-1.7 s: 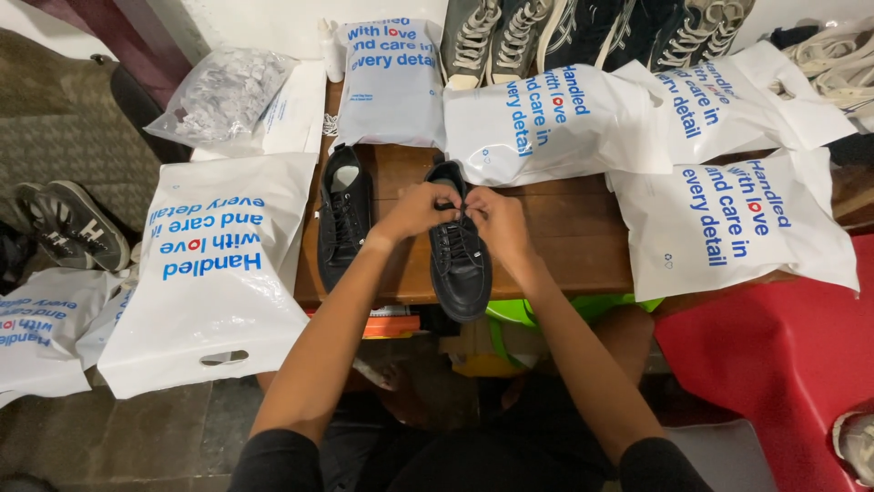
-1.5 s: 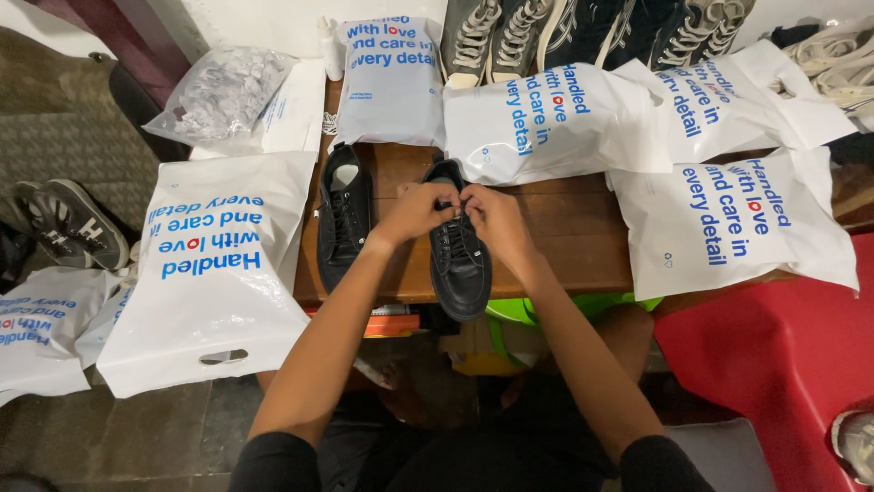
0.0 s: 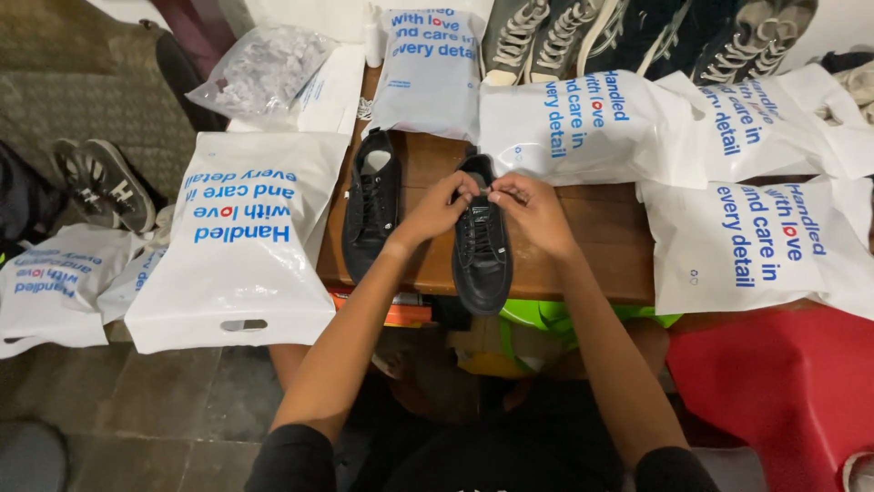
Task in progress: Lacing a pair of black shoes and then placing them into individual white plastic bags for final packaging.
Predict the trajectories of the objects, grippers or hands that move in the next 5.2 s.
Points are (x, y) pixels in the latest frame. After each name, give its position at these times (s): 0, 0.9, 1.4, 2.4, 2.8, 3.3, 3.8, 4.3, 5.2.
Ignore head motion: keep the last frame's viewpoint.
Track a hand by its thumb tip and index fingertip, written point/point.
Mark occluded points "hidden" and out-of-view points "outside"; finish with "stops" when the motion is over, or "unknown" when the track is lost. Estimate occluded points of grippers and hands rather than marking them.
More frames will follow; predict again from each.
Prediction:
left hand: (472, 197)/(479, 192) (372, 169)/(374, 170) (374, 168)/(375, 171) (359, 157)/(370, 155) (453, 208)/(472, 190) (448, 206)/(464, 199) (451, 207)/(463, 196) (446, 207)/(460, 204) (437, 212)/(437, 202)
right hand: (489, 194)/(488, 185) (478, 201)/(475, 194) (486, 204)/(485, 196) (485, 193)/(484, 185) (481, 189)/(476, 183) (474, 204)/(469, 198) (473, 204)/(472, 200) (468, 207)/(471, 201) (492, 187)/(476, 183)

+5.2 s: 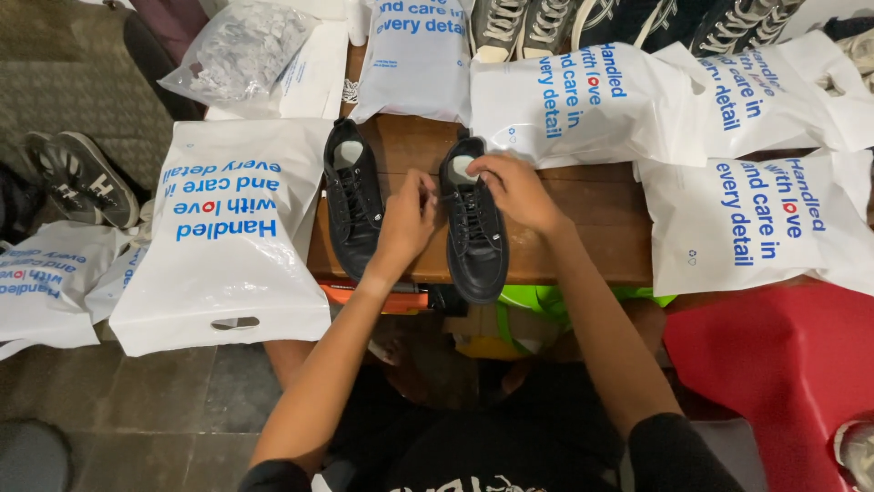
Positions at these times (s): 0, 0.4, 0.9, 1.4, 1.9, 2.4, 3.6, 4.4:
left hand: (429, 201)/(429, 191) (431, 200)/(433, 191) (434, 197)/(435, 190) (431, 191)/(432, 185) (419, 224)/(418, 192) (433, 207)/(436, 207) (428, 192)/(437, 183) (431, 194)/(433, 187)
right hand: (485, 173)/(469, 169) (471, 173)/(457, 180) (471, 184)/(469, 183) (466, 190)/(459, 185) (448, 196)/(448, 197) (450, 191)/(444, 190) stops

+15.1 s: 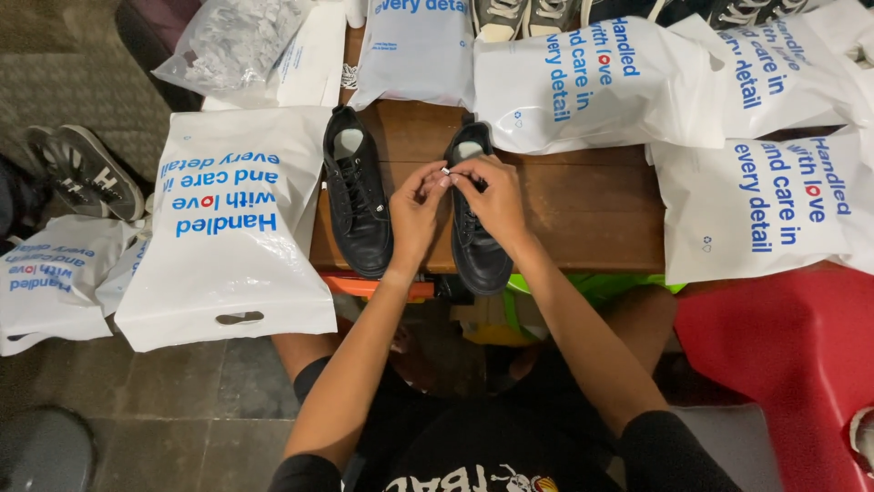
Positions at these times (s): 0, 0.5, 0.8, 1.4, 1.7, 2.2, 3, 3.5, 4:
black lace-up shoe: (356, 191) (356, 191) (356, 191) (356, 191) (356, 191) (356, 191) (360, 190) (361, 188) (387, 221)
left hand: (447, 181)/(445, 163) (445, 174)/(447, 167) (445, 183)/(442, 165) (443, 160)/(461, 162) (467, 161)/(468, 168) (479, 169)/(482, 171) (403, 239)/(334, 211) (402, 240)/(333, 218) (366, 181)/(382, 159)
right hand: (453, 173)/(450, 172) (459, 173)/(456, 172) (492, 159)/(482, 150) (513, 175)/(492, 168) (511, 174)/(487, 165) (513, 184)/(488, 158) (390, 151)/(370, 139) (350, 154)/(345, 157) (387, 167)/(378, 173)

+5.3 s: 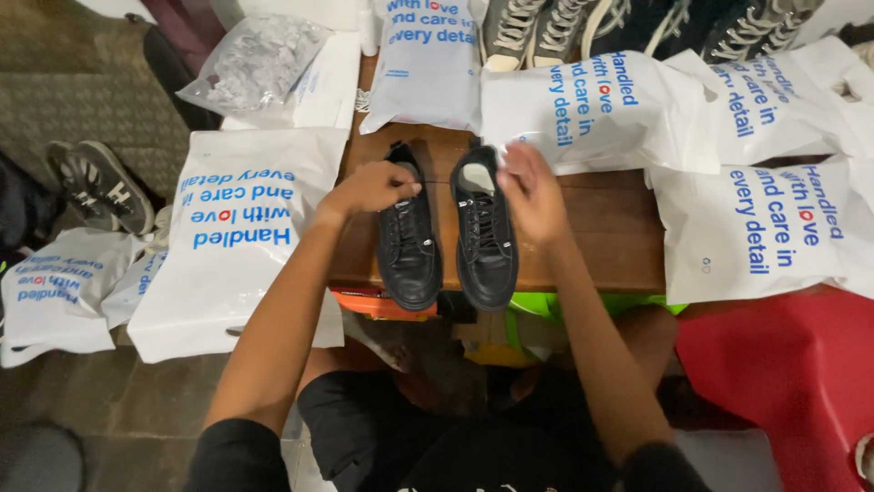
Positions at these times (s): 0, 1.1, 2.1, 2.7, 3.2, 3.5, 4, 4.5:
black lace-up shoe: (485, 230) (478, 224) (476, 219) (478, 218) (473, 214) (474, 196) stops
black lace-up shoe: (407, 231) (428, 224) (421, 220) (425, 216) (424, 229) (456, 241) stops
left hand: (418, 189)/(413, 198) (408, 218)/(398, 200) (390, 208)/(397, 200) (392, 174)/(400, 174) (377, 212)/(386, 199) (435, 255)/(411, 243) (381, 248)/(356, 227) (240, 117)/(244, 97)
right hand: (503, 176)/(518, 139) (497, 237)/(511, 208) (500, 234)/(504, 207) (494, 233)/(504, 202) (490, 227)/(488, 192) (494, 193)/(474, 169) (549, 197)/(544, 181) (544, 212)/(541, 197)

